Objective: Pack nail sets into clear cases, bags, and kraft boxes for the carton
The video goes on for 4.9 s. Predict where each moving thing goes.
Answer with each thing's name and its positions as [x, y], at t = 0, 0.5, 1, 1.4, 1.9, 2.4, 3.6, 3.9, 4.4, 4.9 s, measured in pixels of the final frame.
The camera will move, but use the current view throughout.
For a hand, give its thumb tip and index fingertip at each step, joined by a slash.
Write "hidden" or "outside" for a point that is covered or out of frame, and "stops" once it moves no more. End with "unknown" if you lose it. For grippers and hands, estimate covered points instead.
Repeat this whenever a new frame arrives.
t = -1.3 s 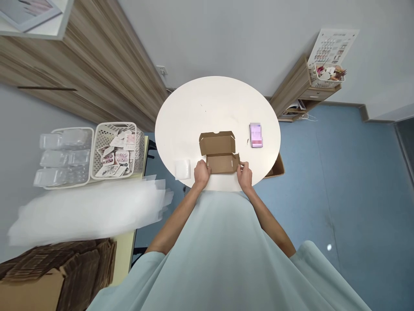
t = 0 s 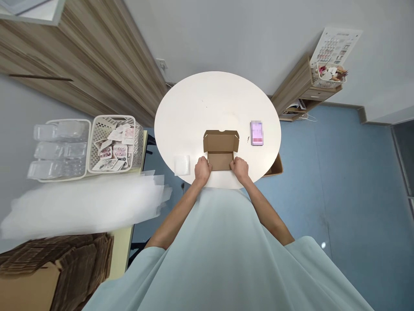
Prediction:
white foam-wrapped packet: [182, 165] [182, 164] [186, 163] [199, 169] [220, 161] [222, 160] [223, 158] [223, 158] hidden hidden
left hand: [207, 165]/[208, 163] [188, 167]/[178, 164] [186, 168]/[179, 166] [192, 171]/[190, 166] [213, 161]/[206, 154] [214, 165]/[218, 162] [210, 144]/[198, 129] [208, 142]/[201, 127] [209, 162]/[208, 150] [210, 168]/[210, 159]
right hand: [234, 162]/[233, 165] [234, 162]/[237, 166] [234, 162]/[234, 167] [223, 166]/[223, 155] [227, 160]/[227, 153] [228, 164]/[224, 162] [230, 140]/[239, 129] [233, 138]/[235, 130] [236, 163]/[233, 153] [236, 167]/[235, 157]

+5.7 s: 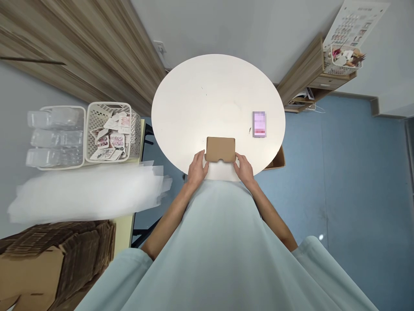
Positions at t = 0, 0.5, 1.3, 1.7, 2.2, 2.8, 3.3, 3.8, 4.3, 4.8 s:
small kraft mailer box: [221, 149] [221, 150] [221, 152] [221, 150] [221, 150] [222, 158] [222, 159] [222, 158] [222, 162] [224, 162]
left hand: [207, 163]/[207, 150] [207, 164]/[212, 157] [209, 164]/[209, 160] [208, 163]/[209, 158] [210, 160]/[209, 154] [208, 156]/[207, 160] [209, 159]/[206, 160] [210, 159]/[208, 158] [212, 167]/[208, 163] [216, 169]/[211, 165]
right hand: [236, 163]/[234, 153] [235, 163]/[232, 157] [235, 163]/[233, 159] [235, 162]/[233, 157] [233, 158]/[233, 155] [236, 156]/[237, 160] [237, 157]/[237, 160] [235, 155]/[235, 157] [236, 162]/[236, 161] [238, 165]/[237, 164]

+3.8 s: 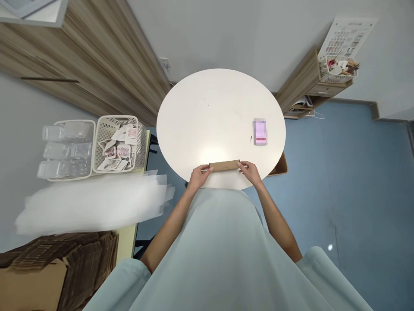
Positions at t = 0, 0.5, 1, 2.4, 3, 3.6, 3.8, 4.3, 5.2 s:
small kraft mailer box: [224, 166] [225, 170] [227, 169] [311, 182] [321, 161] [289, 157] [281, 159] [273, 161] [298, 156]
left hand: [213, 168]/[211, 166] [215, 175]/[212, 171] [219, 177]/[214, 173] [304, 185]/[291, 180] unknown
right hand: [238, 163]/[238, 164] [239, 170]/[238, 169] [241, 173]/[240, 171] [327, 190]/[317, 185] [326, 169]/[323, 169] [288, 164]/[289, 163] [281, 164]/[282, 163] [273, 166]/[274, 164] [327, 158]/[325, 160]

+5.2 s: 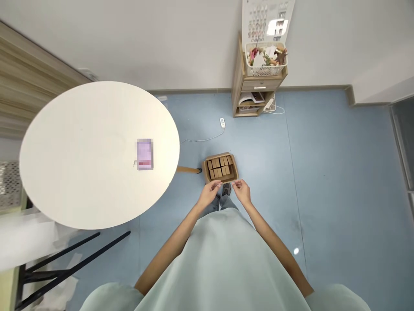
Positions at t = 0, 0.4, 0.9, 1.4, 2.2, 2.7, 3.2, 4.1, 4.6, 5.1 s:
left hand: [222, 185]/[222, 182] [213, 193]/[214, 186] [163, 235]/[172, 219] [45, 300]/[69, 272] outside outside outside outside outside outside
right hand: [232, 183]/[234, 184] [225, 185]/[228, 182] [170, 226]/[178, 214] [66, 293]/[83, 272] outside outside outside outside outside outside

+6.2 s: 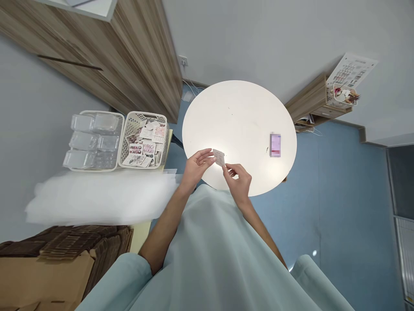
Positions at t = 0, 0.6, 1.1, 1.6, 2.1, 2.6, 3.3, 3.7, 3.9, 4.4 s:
press-on nail set card: [219, 158] [218, 163] [218, 166] [216, 165] [221, 165] [219, 165] [221, 167] [222, 165] stops
left hand: [217, 158]/[212, 150] [212, 163]/[212, 152] [220, 170]/[220, 156] [223, 170]/[218, 156] [217, 165]/[213, 155] [216, 166]/[212, 155] [219, 168]/[215, 159] [214, 160]/[215, 168] [215, 156]/[217, 164] [220, 159]/[220, 159]
right hand: [224, 167]/[222, 166] [226, 166]/[224, 170] [221, 169]/[218, 171] [217, 176]/[218, 177] [227, 170]/[228, 174] [227, 169]/[226, 173] [228, 163]/[228, 166] [230, 164]/[229, 166] [230, 167]/[228, 168] [231, 174]/[229, 171]

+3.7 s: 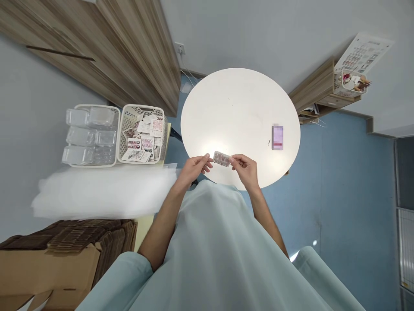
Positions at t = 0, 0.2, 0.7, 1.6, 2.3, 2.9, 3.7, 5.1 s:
press-on nail set card: [222, 159] [221, 159] [223, 160] [214, 161] [205, 161] stops
clear plastic case: [75, 155] [75, 155] [75, 155] [75, 155] [75, 155] [75, 155] [76, 156] [211, 167]
left hand: [213, 154]/[214, 162] [214, 150]/[217, 157] [219, 152]/[220, 153] [210, 166]/[208, 167] [197, 167]/[197, 168] [143, 159]/[149, 156] [84, 157]/[62, 151] [212, 174]/[210, 156]
right hand: [230, 158]/[229, 160] [229, 162]/[228, 162] [231, 168]/[229, 165] [220, 156]/[220, 158] [210, 158]/[210, 155] [174, 152]/[176, 149] [124, 156]/[126, 154] [208, 180]/[211, 160]

